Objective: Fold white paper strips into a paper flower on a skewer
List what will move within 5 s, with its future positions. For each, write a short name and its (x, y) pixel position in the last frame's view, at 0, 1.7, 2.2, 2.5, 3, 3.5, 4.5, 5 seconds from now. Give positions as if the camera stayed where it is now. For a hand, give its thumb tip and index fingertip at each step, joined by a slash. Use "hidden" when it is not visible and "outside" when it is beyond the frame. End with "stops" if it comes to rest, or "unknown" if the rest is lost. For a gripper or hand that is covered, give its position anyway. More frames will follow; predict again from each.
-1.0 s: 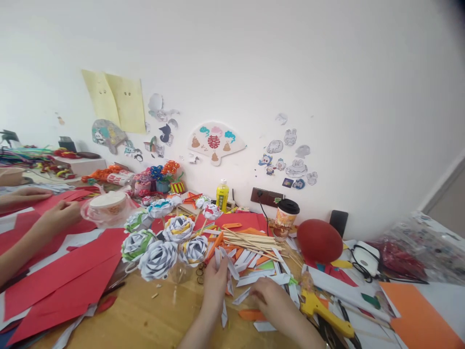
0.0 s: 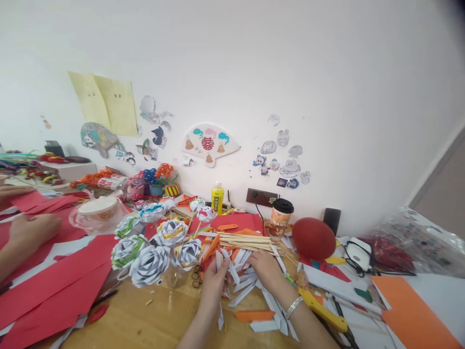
folded white paper strip bundle: (225, 264) (215, 268) (219, 267) (221, 266) (225, 265) (225, 267) (229, 267) (225, 269)
folded orange paper strip: hidden hidden hidden (229, 281) (237, 262) (239, 270) (252, 236) (237, 241)
left hand: (230, 257)/(230, 266) (218, 252)/(217, 261) unknown
right hand: (252, 261)/(247, 263) (223, 295)/(226, 287) (226, 281)/(223, 279) (244, 284)/(238, 288) (242, 272)/(239, 277) (248, 279)/(240, 267) (256, 244)/(253, 239) (214, 247)/(210, 248)

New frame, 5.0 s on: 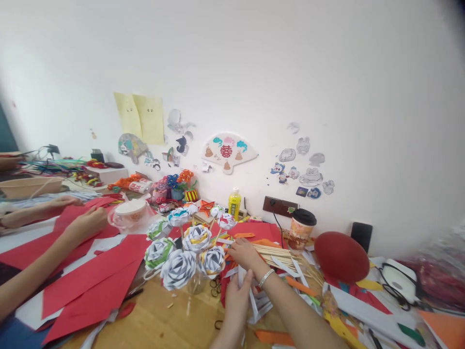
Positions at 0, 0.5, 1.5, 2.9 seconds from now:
folded orange paper strip: (256, 251) (239, 255) (261, 255) (261, 255)
folded orange paper strip: hidden hidden (256, 285) (268, 285)
left hand: (253, 268)/(251, 285) (240, 263)/(244, 282) unknown
right hand: (232, 254)/(228, 255) (251, 256)/(245, 256) (255, 286)/(253, 291) (278, 290)/(276, 292)

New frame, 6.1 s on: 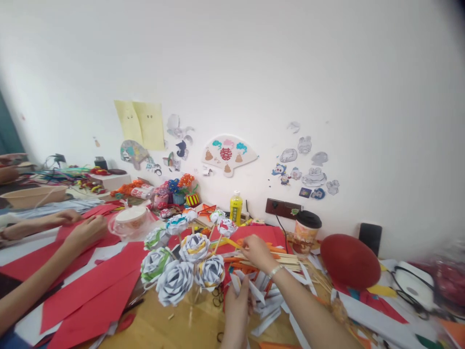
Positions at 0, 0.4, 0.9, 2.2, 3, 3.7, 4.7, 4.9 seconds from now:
folded white paper strip bundle: (241, 286) (255, 290) (264, 301) (244, 276) (255, 297) (252, 301) (247, 294) (246, 292)
wide orange paper strip: (272, 346) (272, 346) (272, 346) (268, 342) (269, 300) (263, 302) (261, 303) (259, 301)
yellow paper strip: (231, 242) (269, 282) (273, 299) hidden hidden (254, 294) (250, 288) (254, 309)
left hand: (249, 274)/(249, 289) (268, 285)/(266, 291) (278, 297)/(274, 304) (252, 269)/(252, 282) (267, 301)/(262, 299) (268, 305)/(259, 301) (262, 289)/(254, 295) (257, 284)/(255, 293)
right hand: (243, 249)/(243, 252) (278, 305)/(268, 286) (282, 321)/(267, 299) (276, 345)/(268, 347) (274, 307)/(267, 295) (269, 309)/(260, 302) (273, 314)/(260, 297) (273, 314)/(260, 297)

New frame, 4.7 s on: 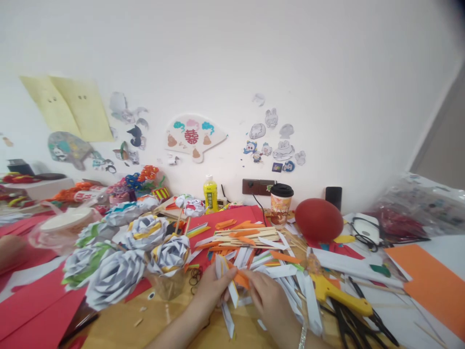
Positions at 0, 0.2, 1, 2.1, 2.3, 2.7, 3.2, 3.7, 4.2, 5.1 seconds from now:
folded white paper strip bundle: (225, 274) (223, 272) (225, 271) (229, 284) (225, 277) (237, 294) (242, 297) (239, 283) (246, 293) (214, 268)
wide orange paper strip: (240, 279) (237, 277) (238, 272) (250, 303) hidden hidden hidden (263, 297) stops
yellow paper strip: (227, 268) (233, 287) (236, 286) (227, 280) (228, 276) (246, 322) (246, 323) (246, 275) (253, 284) (220, 268)
left hand: (239, 265)/(233, 274) (235, 261)/(233, 272) (237, 263)/(234, 266) (246, 283)/(238, 292) (242, 273)/(237, 285) (258, 297)/(252, 307) (257, 302)/(255, 307) (248, 285)/(251, 294) (252, 300)/(259, 297) (222, 256)/(224, 264)
right hand: (253, 287)/(239, 274) (252, 286)/(239, 273) (254, 282)/(242, 273) (256, 310)/(249, 311) unknown

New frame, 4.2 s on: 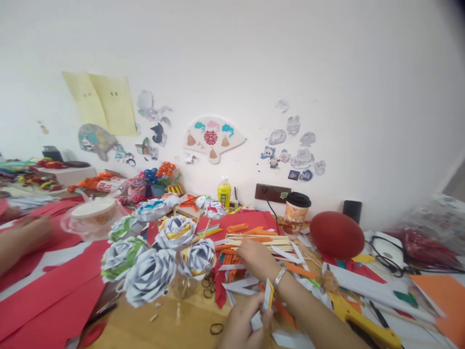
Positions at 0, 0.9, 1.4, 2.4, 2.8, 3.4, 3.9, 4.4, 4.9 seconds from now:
folded white paper strip bundle: (263, 302) (230, 272) (236, 272) (233, 272) (233, 279) (236, 277) (244, 282) stops
yellow paper strip: (270, 295) (236, 273) (243, 286) (245, 293) (240, 299) (243, 302) (253, 300) (253, 299) (253, 295)
left hand: (271, 311)/(277, 309) (240, 262)/(240, 269) (247, 268)/(245, 271) (244, 265)/(240, 273) (240, 268)/(240, 277) (246, 264)/(245, 287) (253, 279)/(253, 283) (254, 281)/(255, 290) (255, 284)/(257, 286)
right hand: (241, 256)/(239, 259) (256, 256)/(257, 260) (253, 271)/(246, 268) (249, 275)/(242, 260) (248, 284)/(241, 276) (267, 286)/(265, 297) (261, 296)/(259, 311) (262, 299)/(259, 314) (264, 301)/(261, 307)

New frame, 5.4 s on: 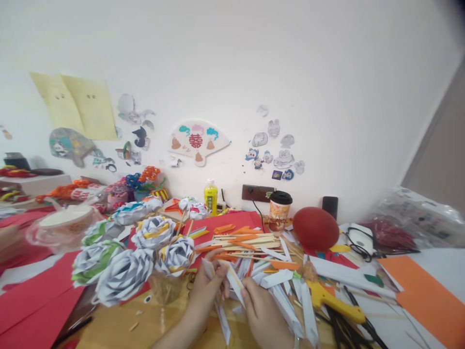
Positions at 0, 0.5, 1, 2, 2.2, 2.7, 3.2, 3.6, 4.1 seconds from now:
folded white paper strip bundle: (222, 277) (224, 279) (225, 275) (212, 264) (210, 264) (219, 269) (222, 273) (221, 271) (233, 285)
yellow paper strip: (235, 285) (236, 279) (235, 272) hidden hidden hidden hidden hidden hidden
folded white paper strip: hidden hidden hidden (234, 266) (238, 267) (235, 269) (232, 267) (229, 265) (237, 280)
left hand: (231, 263)/(229, 257) (233, 264)/(228, 259) (236, 269)/(238, 276) (221, 253)/(221, 260) (219, 253)/(220, 258) (230, 261)/(232, 267) (234, 265)/(234, 274) (232, 265)/(233, 272) (243, 280)/(244, 287)
right hand: (243, 287)/(237, 297) (243, 287)/(235, 292) (244, 282)/(237, 290) (239, 283)/(238, 283) (251, 269)/(248, 273) (242, 282)/(237, 272) (237, 281)/(244, 283) (237, 282)/(225, 273) (243, 259)/(233, 257)

